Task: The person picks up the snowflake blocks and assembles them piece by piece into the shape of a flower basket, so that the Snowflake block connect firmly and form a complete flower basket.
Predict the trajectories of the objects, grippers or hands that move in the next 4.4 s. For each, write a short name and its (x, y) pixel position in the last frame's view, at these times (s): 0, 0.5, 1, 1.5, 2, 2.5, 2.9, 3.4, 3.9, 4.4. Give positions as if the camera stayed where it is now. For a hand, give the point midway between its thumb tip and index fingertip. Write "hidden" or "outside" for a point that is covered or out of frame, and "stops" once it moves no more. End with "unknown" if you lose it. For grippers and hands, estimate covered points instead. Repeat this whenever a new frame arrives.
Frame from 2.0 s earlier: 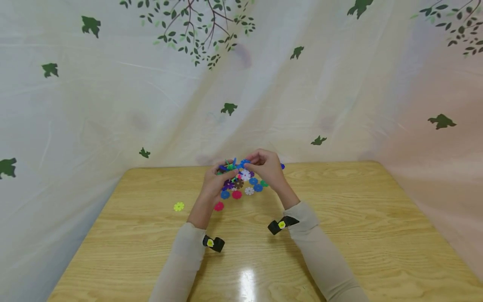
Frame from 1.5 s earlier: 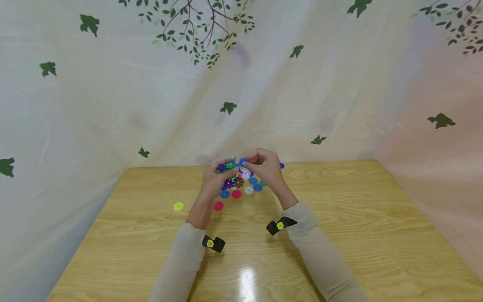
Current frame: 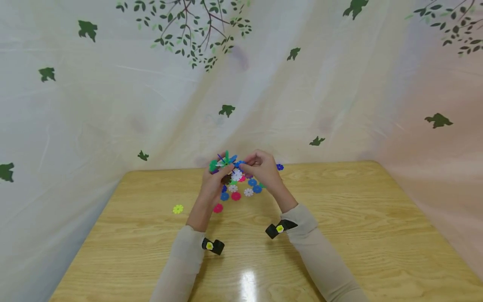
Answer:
light blue snowflake block: (240, 165) (240, 170) (241, 172) (241, 173) (241, 174) (241, 174) (243, 175) stops
brown snowflake block: hidden (277, 180) (277, 180) (276, 179) (278, 185) (275, 188) (256, 171) (244, 165) stops
left hand: (231, 158) (230, 162) (231, 164) (231, 165) (231, 165) (232, 165) (233, 166) stops
right hand: (243, 163) (253, 165) (275, 174) (277, 179) (280, 187) (275, 187) (258, 169) (246, 163) stops

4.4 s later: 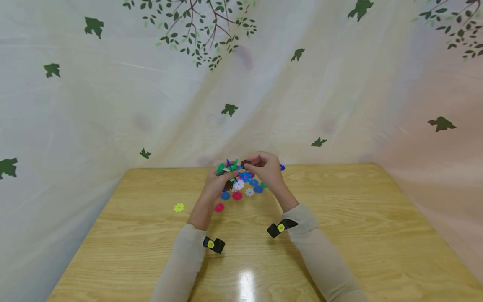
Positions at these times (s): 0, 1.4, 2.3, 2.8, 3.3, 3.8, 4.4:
light blue snowflake block: (245, 177) (239, 179) (234, 182) (234, 183) (235, 184) (237, 186) (237, 187)
brown snowflake block: (245, 164) (242, 168) (240, 172) (240, 174) (241, 175) (243, 178) (244, 178)
dark blue snowflake block: (282, 168) (282, 168) (280, 167) (279, 167) (281, 168) (282, 174) (260, 162)
right hand: (246, 164) (246, 167) (263, 168) (280, 168) (280, 169) (282, 175) (260, 160)

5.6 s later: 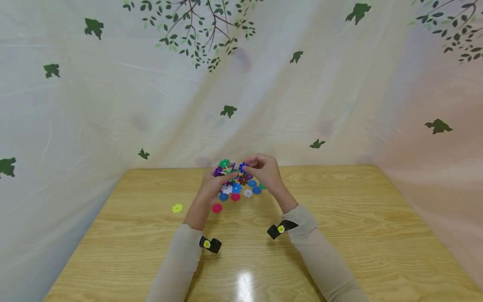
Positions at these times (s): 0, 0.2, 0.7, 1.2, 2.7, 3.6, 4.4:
multicolored snowflake block basket assembly: (230, 176) (230, 176) (233, 166) (226, 170) (232, 175) stops
brown snowflake block: (244, 180) (243, 180) (238, 181) (233, 183) (236, 187) stops
dark blue snowflake block: (244, 168) (243, 168) (247, 166) (239, 176) (245, 182) stops
pink snowflake block: hidden hidden hidden hidden (269, 175) (258, 166) (244, 169)
right hand: (243, 166) (243, 166) (248, 164) (239, 170) (270, 175) (258, 163) (244, 167)

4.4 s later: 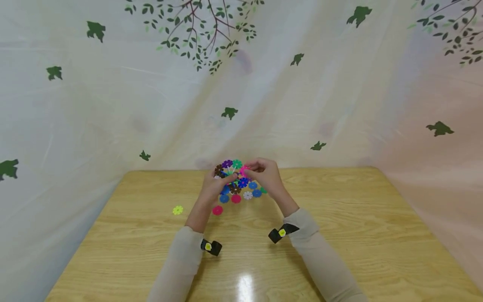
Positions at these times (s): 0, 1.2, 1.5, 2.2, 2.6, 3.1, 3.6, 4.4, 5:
multicolored snowflake block basket assembly: (231, 177) (228, 172) (230, 170) (238, 166) (235, 175) (233, 178) (229, 177) (231, 178) (234, 179)
light blue snowflake block: hidden (222, 184) (229, 179) (242, 157) (241, 162) (238, 166) (234, 163) (237, 164) (239, 167)
pink snowflake block: (245, 170) (240, 166) (239, 170) (239, 181) (238, 187) (236, 192) (233, 189) (234, 189) (236, 194)
white snowflake block: (270, 183) (270, 183) (270, 183) (270, 183) (270, 183) (270, 183) (270, 183) (272, 184) (256, 165)
left hand: (234, 169) (224, 161) (226, 158) (226, 155) (233, 163) (232, 167) (227, 164) (229, 165) (233, 168)
right hand: (244, 168) (235, 168) (230, 179) (240, 166) (243, 170) (244, 173) (256, 172) (272, 187) (257, 163)

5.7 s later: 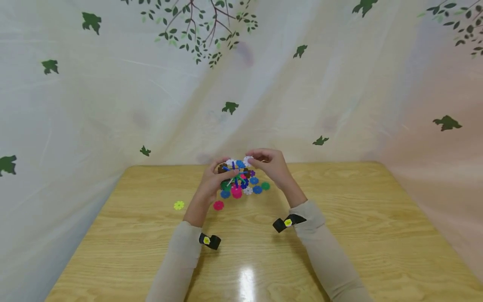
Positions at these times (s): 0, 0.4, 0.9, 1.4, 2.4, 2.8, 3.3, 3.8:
white snowflake block: (248, 161) (246, 162) (245, 164) (244, 164) (236, 165) (234, 163) stops
green snowflake block: (266, 186) (266, 186) (266, 186) (266, 186) (266, 186) (265, 186) (269, 189) (259, 168)
right hand: (248, 157) (245, 158) (245, 160) (244, 161) (262, 170) (266, 185) (269, 189) (259, 165)

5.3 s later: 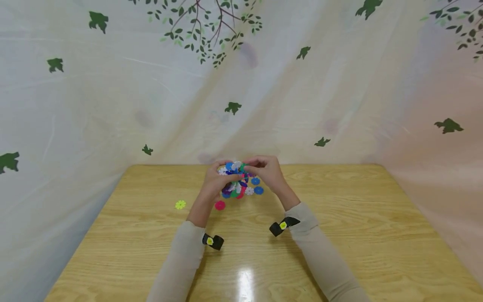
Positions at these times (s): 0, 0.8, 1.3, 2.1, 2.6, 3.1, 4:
white snowflake block: (237, 166) (228, 171) (225, 168) (225, 168) (226, 168) (227, 169) hidden
green snowflake block: (244, 169) (239, 167) (234, 162) (234, 162) (235, 163) (236, 164) (240, 167)
light blue snowflake block: (259, 190) (259, 190) (258, 190) (256, 171) (247, 163) (246, 165) hidden
right hand: (245, 165) (252, 165) (260, 191) (256, 168) (249, 157) (247, 160) (245, 163)

